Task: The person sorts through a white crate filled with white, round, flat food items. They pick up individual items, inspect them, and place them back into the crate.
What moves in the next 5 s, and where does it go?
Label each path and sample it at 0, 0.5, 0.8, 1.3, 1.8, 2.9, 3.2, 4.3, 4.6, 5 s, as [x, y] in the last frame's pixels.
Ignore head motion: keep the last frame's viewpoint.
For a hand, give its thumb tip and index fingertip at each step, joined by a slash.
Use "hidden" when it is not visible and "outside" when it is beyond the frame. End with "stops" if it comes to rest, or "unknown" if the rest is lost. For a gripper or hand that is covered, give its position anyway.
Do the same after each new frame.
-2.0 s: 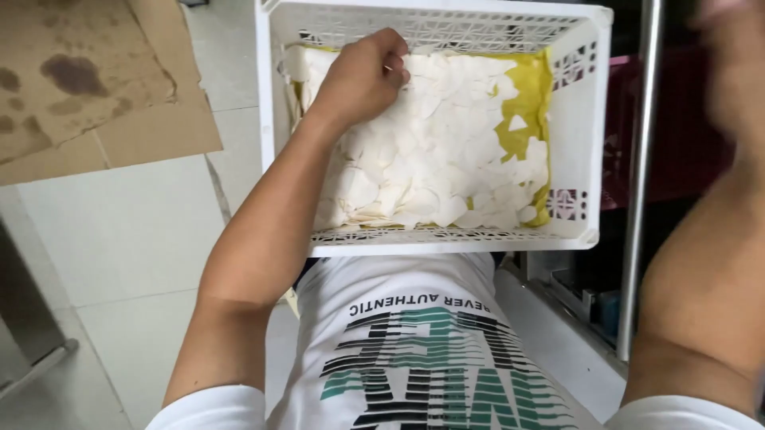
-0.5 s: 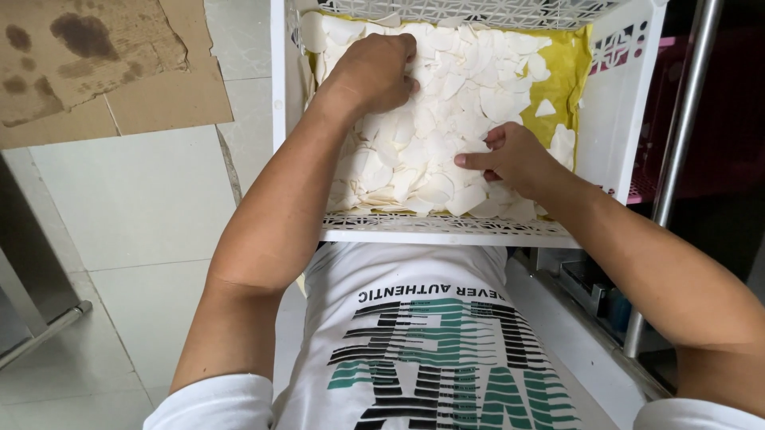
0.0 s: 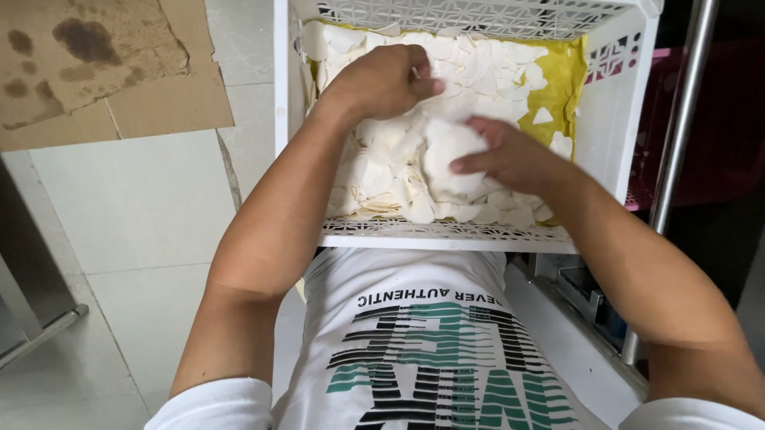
stack of white round slices: [454, 155] [494, 99] [470, 94] [469, 79] [488, 87] [478, 78] [479, 82] [474, 101] [477, 78] [486, 86]
bunch of white round slices: hidden hidden hidden hidden hidden [545, 81] [509, 96] [496, 111] [528, 86] [513, 92]
left hand: [442, 87]/[422, 85] [471, 124]/[476, 84] [477, 79]/[469, 69] [483, 93]/[474, 67] [492, 72]/[485, 80] [477, 76]/[484, 51] [483, 82]/[481, 58] [475, 66]/[472, 56] [469, 65]/[480, 45] [474, 92]/[498, 58]
right hand: [452, 170]/[452, 128] [527, 71]/[506, 76] [498, 102]/[504, 71] [498, 93]/[496, 88] [481, 104]/[509, 92] [550, 79]/[558, 58] [507, 94]/[515, 81] [482, 121]/[496, 98] [520, 94]/[535, 66] [505, 103]/[514, 67]

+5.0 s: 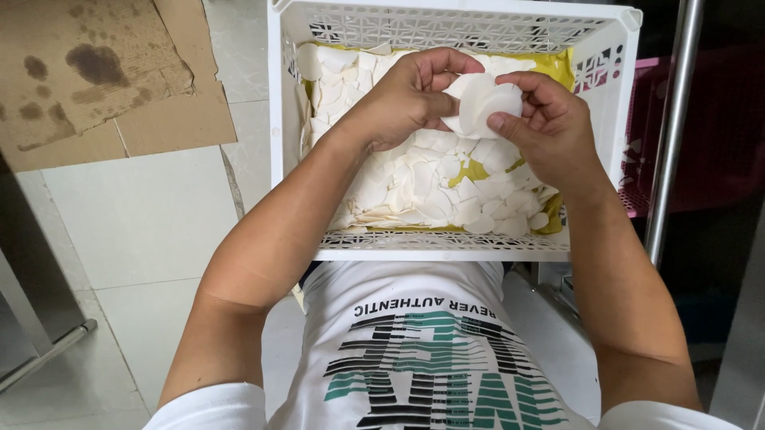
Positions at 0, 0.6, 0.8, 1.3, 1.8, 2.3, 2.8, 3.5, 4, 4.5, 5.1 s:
stack of white round slices: [471, 103] [462, 93] [462, 94] [461, 82] [456, 88] [453, 97] [458, 109] [445, 90] [443, 92] [456, 108] [459, 103]
bunch of white round slices: [497, 107] [516, 111] [492, 121] [505, 106] [496, 111] [504, 104] [492, 106] [490, 108] [487, 108] [582, 61] hidden
left hand: [459, 109]/[481, 77] [457, 93]/[469, 65] [465, 93]/[469, 62] [466, 83]/[465, 57] [474, 94]/[458, 65] [465, 95]/[465, 69] [463, 109]/[474, 80] [460, 96]/[456, 86] [460, 93]/[447, 83] [458, 100]/[451, 86] [459, 84]/[451, 81]
right hand: [491, 118]/[498, 84] [513, 112]/[530, 96] [486, 126]/[497, 83] [502, 107]/[520, 92] [496, 113]/[501, 96] [507, 113]/[509, 77] [498, 112]/[500, 89] [492, 118]/[499, 94] [490, 117]/[500, 98] [589, 76]/[616, 49] unknown

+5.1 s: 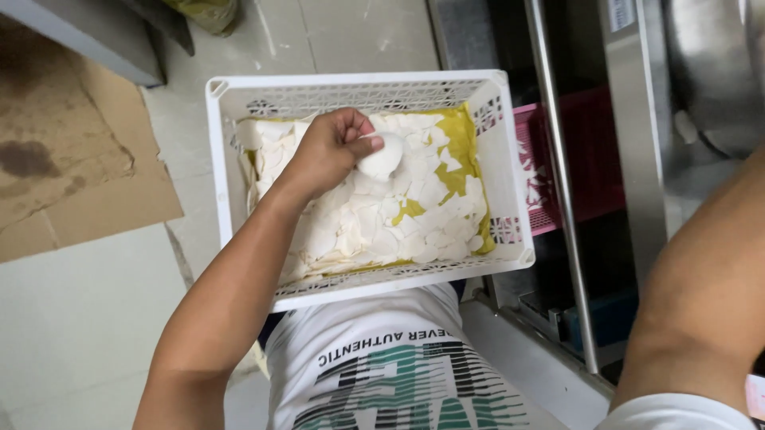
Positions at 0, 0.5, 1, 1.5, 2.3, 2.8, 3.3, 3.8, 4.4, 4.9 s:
bunch of white slice pieces: hidden hidden hidden hidden hidden hidden hidden [356, 166] [345, 140] [340, 137]
left hand: [376, 142]/[370, 140] [373, 128]/[367, 133] [382, 155]/[378, 137] [372, 144]/[372, 132] [378, 127]/[384, 121] [360, 118]/[363, 102] [331, 158]/[340, 154] [335, 171]/[346, 163] [347, 143]/[337, 119] [349, 151]/[332, 120]

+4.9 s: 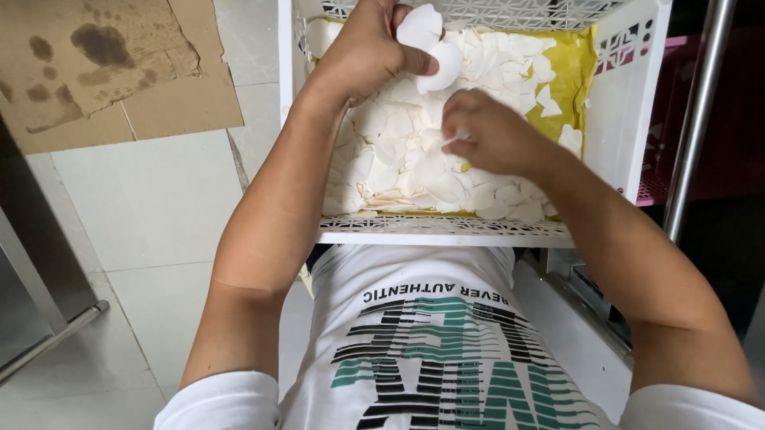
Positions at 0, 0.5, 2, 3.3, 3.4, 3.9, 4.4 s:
bunch of white slice pieces: [430, 50] [460, 70] [486, 80] [537, 100] [525, 113] outside hidden
left hand: [438, 69]/[426, 26] [461, 72]/[454, 23] [460, 68]/[466, 48] [429, 89]/[456, 75] [433, 89]/[461, 72] [449, 35]/[463, 11] [438, 29]/[452, 28]
right hand: [445, 150]/[449, 146] [475, 77]/[479, 51] [487, 80]/[491, 62] [525, 106]/[536, 79] [513, 118]/[521, 101] [761, 56]/outside outside

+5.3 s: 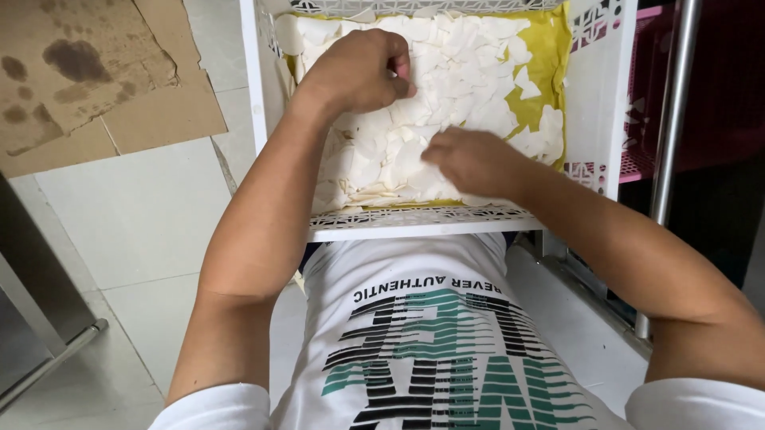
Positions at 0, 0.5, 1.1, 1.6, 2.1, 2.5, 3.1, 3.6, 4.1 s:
small bunch of white slices: hidden hidden [473, 95] [450, 112] [431, 140] [401, 173] [393, 120] [394, 120] [412, 102]
left hand: [406, 93]/[399, 87] [395, 92]/[408, 102] [399, 156]/[403, 126] [393, 108]/[406, 106] [394, 63]/[389, 59] [376, 65]/[386, 53] [339, 74]/[355, 72] [380, 71]/[382, 45] [391, 50]/[399, 43]
right hand: [443, 165]/[427, 157] [426, 158]/[422, 151] [469, 95]/[465, 87] [440, 123]/[441, 108] [421, 148]/[421, 143] [412, 178]/[396, 157] [393, 136]/[388, 98] [390, 136]/[388, 103] [409, 114]/[410, 96]

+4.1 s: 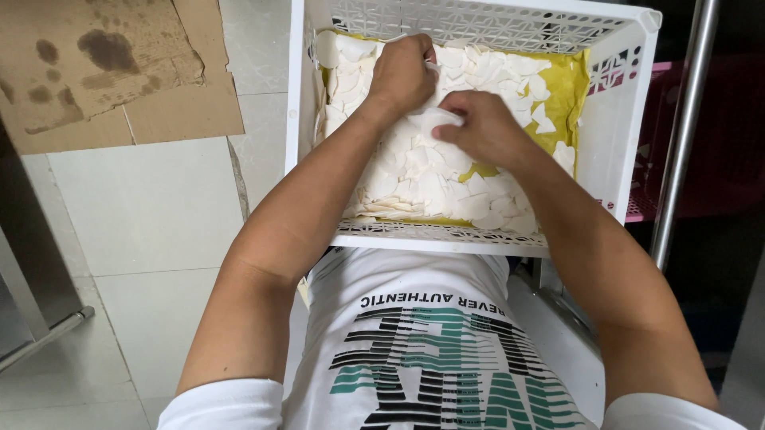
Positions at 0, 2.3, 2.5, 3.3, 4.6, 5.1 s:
left hand: [421, 72]/[430, 66] [443, 42]/[441, 45] [439, 35]/[412, 48] [413, 87]/[414, 62] [462, 109]/[444, 92] [462, 116]/[445, 98]

